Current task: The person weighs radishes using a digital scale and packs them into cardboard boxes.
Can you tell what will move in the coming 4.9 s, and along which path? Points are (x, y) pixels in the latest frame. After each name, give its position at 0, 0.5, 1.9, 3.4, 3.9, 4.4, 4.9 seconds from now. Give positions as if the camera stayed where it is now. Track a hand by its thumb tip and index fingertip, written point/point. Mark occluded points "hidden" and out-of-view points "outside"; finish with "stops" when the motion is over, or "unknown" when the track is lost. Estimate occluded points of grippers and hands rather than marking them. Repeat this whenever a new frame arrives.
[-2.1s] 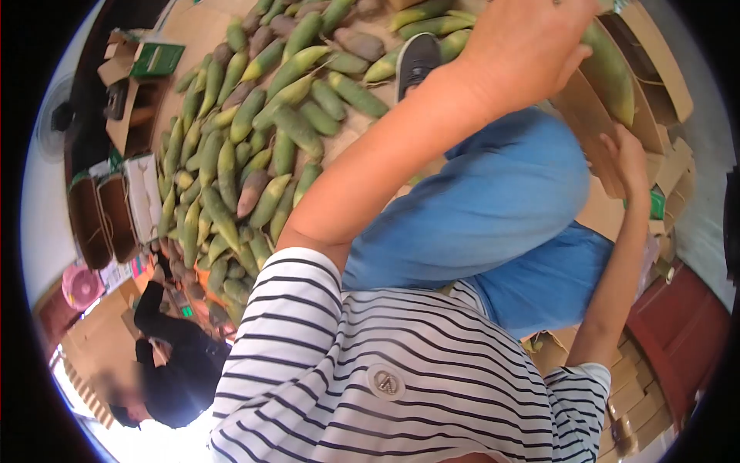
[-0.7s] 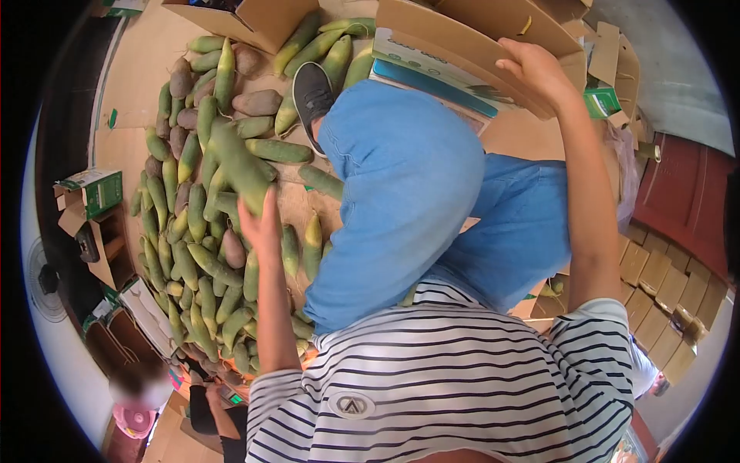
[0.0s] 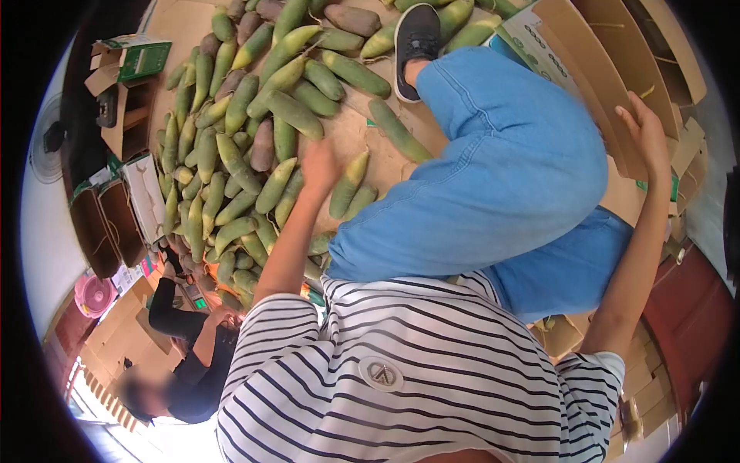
green radish with yellow tip: (349, 184) (349, 184) (349, 184) (349, 184) (353, 174) outside (601, 43)
left hand: (338, 160)/(331, 143) (284, 176)/(280, 167) (324, 178)/(312, 167) (371, 138)/(360, 120) (358, 185)/(346, 167) outside (384, 126)/(373, 111)

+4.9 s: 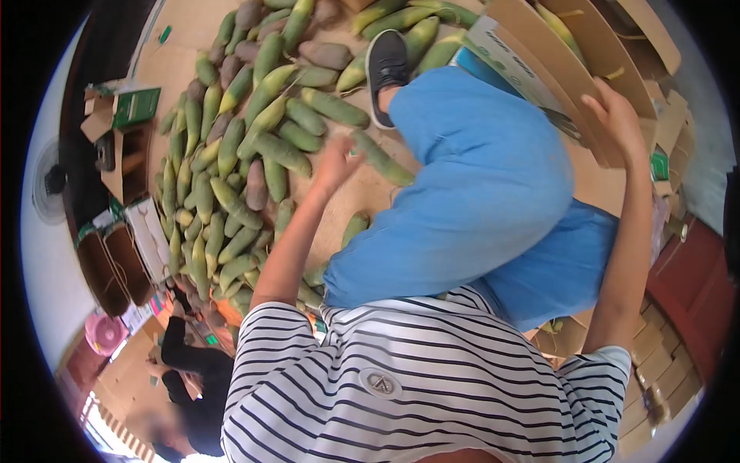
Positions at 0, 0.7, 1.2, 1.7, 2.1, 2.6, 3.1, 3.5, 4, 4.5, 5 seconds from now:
green radish: (355, 228) (350, 236) (353, 238) (324, 189) (305, 132) (305, 132) (305, 132) (305, 132) (305, 132) hidden hidden
thick pale green radish: hidden (376, 227) (379, 226) (338, 177) (327, 116) (327, 116) (327, 116) (327, 116) (327, 116) hidden hidden
green radish: hidden hidden hidden hidden hidden hidden hidden (330, 152) (510, 12) (649, 106) hidden
left hand: (363, 156)/(352, 143) (371, 231)/(363, 217) (371, 232)/(366, 225) (335, 170)/(310, 163) (408, 213)/(411, 207) (413, 232)/(424, 227) (374, 228)/(378, 222) (323, 180)/(304, 163) (477, 67)/(464, 3) (630, 100)/(651, 71) (674, 177)/(695, 141)
right hand: (586, 98)/(592, 78) (586, 94)/(592, 78) (585, 95)/(591, 79) (586, 93)/(590, 78) (585, 95)/(591, 80) (585, 94)/(593, 78) (585, 96)/(596, 79) (591, 101)/(599, 87) (699, 107)/(686, 91) (712, 145)/(701, 123) (711, 146)/(699, 123)

